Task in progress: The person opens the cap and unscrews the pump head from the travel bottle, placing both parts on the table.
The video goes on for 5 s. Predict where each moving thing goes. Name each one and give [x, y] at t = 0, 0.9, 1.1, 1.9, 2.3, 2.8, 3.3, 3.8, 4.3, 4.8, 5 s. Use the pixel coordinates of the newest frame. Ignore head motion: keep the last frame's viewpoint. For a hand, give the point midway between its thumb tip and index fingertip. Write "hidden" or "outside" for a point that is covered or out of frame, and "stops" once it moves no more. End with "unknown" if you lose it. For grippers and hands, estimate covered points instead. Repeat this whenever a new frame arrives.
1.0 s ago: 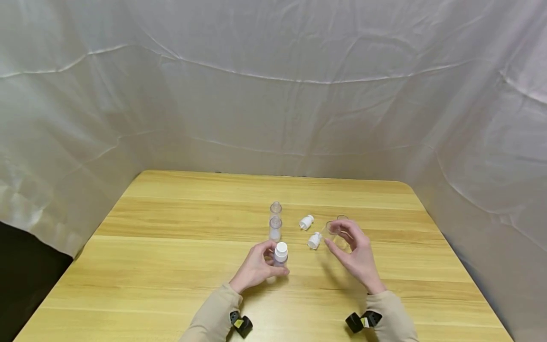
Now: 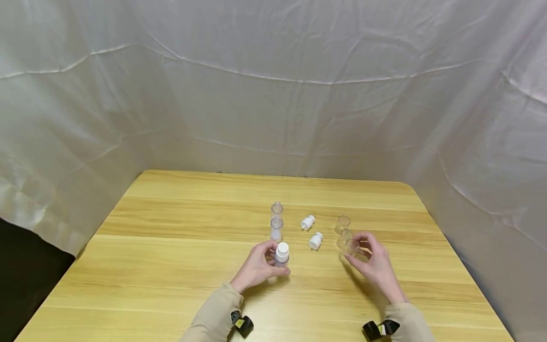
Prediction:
right hand: [350, 248] [350, 253] [350, 253] [343, 237] [298, 241] [278, 254] stops

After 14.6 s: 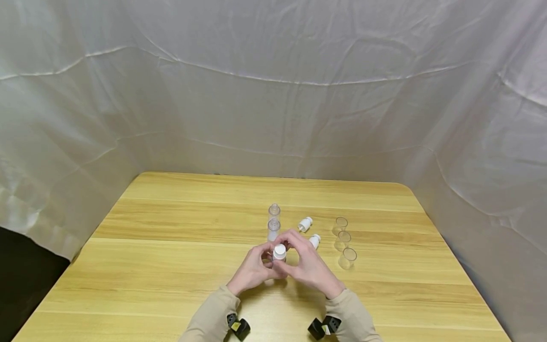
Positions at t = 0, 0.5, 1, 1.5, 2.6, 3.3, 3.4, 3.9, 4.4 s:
white pump head: [279, 253] [279, 253] [280, 253] [280, 252] [289, 241] [306, 253] [307, 256] stops
right hand: [275, 254] [277, 255] [278, 255] [279, 254] [290, 241] [305, 253] [306, 255] [310, 265] [310, 264]

